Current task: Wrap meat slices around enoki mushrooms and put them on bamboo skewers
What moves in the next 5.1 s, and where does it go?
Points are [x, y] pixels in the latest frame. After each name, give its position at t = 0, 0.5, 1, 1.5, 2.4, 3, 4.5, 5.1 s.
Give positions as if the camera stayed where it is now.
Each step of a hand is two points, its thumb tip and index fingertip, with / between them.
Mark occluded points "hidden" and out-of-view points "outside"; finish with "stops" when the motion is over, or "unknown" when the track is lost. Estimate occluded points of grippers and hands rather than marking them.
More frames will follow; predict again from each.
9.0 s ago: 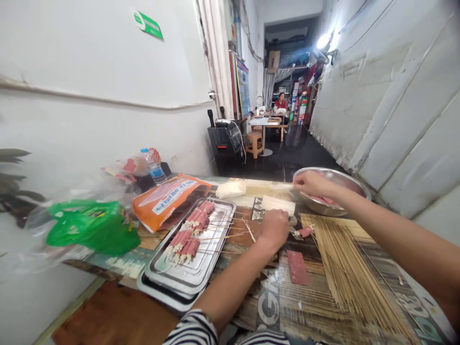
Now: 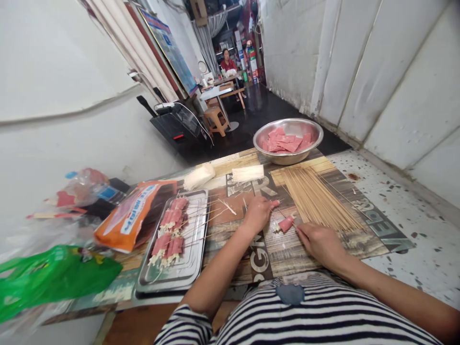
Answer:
pink meat slice: [275, 204] [274, 204] [274, 205] [274, 206] [276, 190] stops
bamboo skewer with meat roll: [286, 224] [284, 222] [282, 219] [277, 212] [280, 192] stops
pink meat slice: hidden hidden hidden hidden hidden [287, 139] [274, 227] [274, 227]
left hand: [277, 205]/[274, 210] [278, 204]/[274, 211] [278, 204]/[275, 211] [278, 203]/[273, 215] [279, 196]/[278, 200] [270, 214]/[268, 197] [257, 206]/[258, 196] [261, 207]/[262, 197]
right hand: [298, 229]/[300, 236] [296, 228]/[298, 234] [297, 228]/[296, 232] [289, 217]/[287, 220] [297, 199]/[300, 203] [282, 138]/[286, 138] unknown

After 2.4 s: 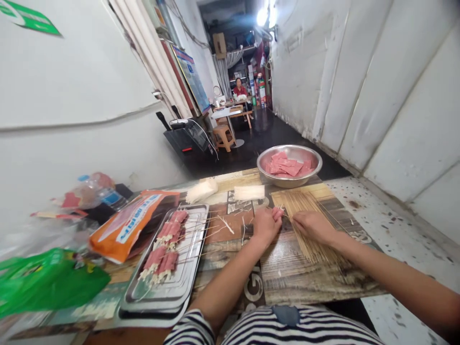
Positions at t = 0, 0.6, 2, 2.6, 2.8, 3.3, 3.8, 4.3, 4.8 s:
pink meat slice: hidden [288, 164] [271, 252] stops
left hand: [278, 219]/[277, 223] [268, 237]/[266, 219] [255, 227]/[257, 217] [259, 229]/[261, 218] [260, 229]/[263, 219] [265, 231]/[268, 222] [265, 231]/[270, 224] [266, 231]/[271, 223] [262, 227]/[267, 220]
right hand: [295, 224]/[298, 229] [284, 162]/[288, 163] unknown

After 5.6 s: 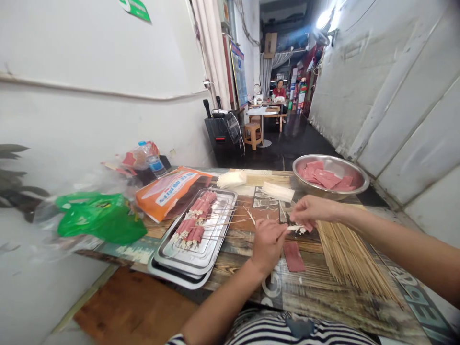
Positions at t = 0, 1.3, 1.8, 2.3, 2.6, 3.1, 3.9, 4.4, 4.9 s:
small enoki mushroom bunch: [294, 228] [289, 232] [285, 212] [289, 235] [291, 234] [292, 233] [295, 231] [294, 255] [293, 261]
left hand: [290, 231]/[292, 230] [285, 233]/[289, 236] [286, 215]/[289, 214] [301, 228]/[299, 231] [300, 234]/[299, 244] [294, 236]/[292, 248] [294, 233]/[302, 230] [294, 258]/[297, 258] [295, 274]/[296, 266]
right hand: [291, 216]/[295, 221] [293, 185]/[293, 188] [293, 215]/[293, 219] [296, 223]/[291, 221] [297, 222]/[298, 224] [297, 231]/[299, 238] [294, 233]/[292, 235] [297, 258]/[295, 260] [301, 271]/[292, 270]

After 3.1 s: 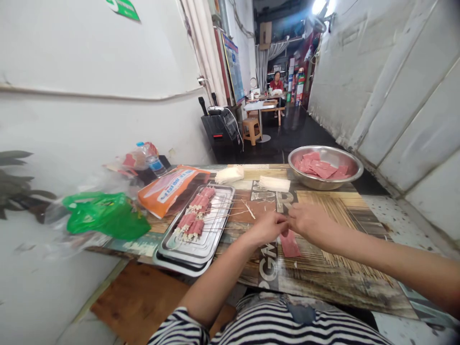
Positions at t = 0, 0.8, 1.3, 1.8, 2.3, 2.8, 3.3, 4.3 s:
pink meat slice: [290, 245] [290, 245] [290, 245] [287, 242] [287, 238] [286, 240] [287, 240] [284, 237]
small enoki mushroom bunch: [287, 221] [290, 220] [291, 243] [291, 249] [290, 247] hidden hidden hidden
left hand: [290, 224]/[288, 236] [290, 222]/[297, 218] [290, 246]/[294, 246] [292, 260]/[294, 253] [290, 251]/[293, 252] [287, 254]/[291, 248] [287, 250]/[291, 249] [286, 246]/[286, 247]
right hand: [293, 220]/[295, 227] [289, 221]/[287, 224] [293, 245]/[292, 247] [298, 258]/[290, 257] [293, 250]/[289, 253] [288, 244]/[295, 251] [293, 245]/[288, 246] [285, 244]/[284, 247]

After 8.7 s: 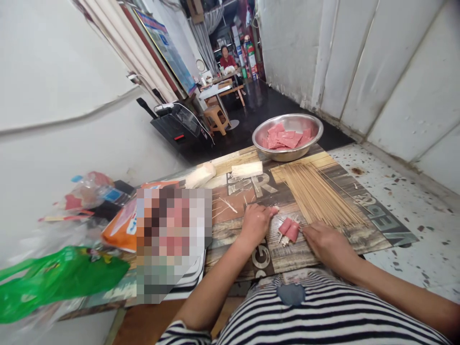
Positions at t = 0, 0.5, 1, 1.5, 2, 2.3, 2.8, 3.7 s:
pink meat slice: [285, 226] [284, 225] [282, 224] [280, 222] [276, 216] [276, 215] [268, 196] [271, 197]
bamboo skewer with meat roll: [293, 232] [291, 232] [289, 230] [286, 227] [281, 222] [281, 220] [272, 199] [275, 199]
pink meat slice: [274, 211] [273, 209] [274, 209] [274, 210] [273, 211] [272, 211] [264, 194] [267, 195]
left hand: [274, 213]/[270, 217] [275, 211]/[270, 217] [275, 211]/[270, 217] [275, 212]/[273, 216] [274, 214]/[272, 219] [281, 223]/[274, 215] [270, 201]/[270, 203] [274, 204]/[270, 196]
right hand: [306, 233]/[305, 238] [309, 239]/[304, 239] [306, 239]/[301, 237] [302, 235]/[299, 234] [299, 230]/[292, 227] [297, 230]/[294, 230] [288, 194]/[290, 198] [298, 186]/[299, 189]

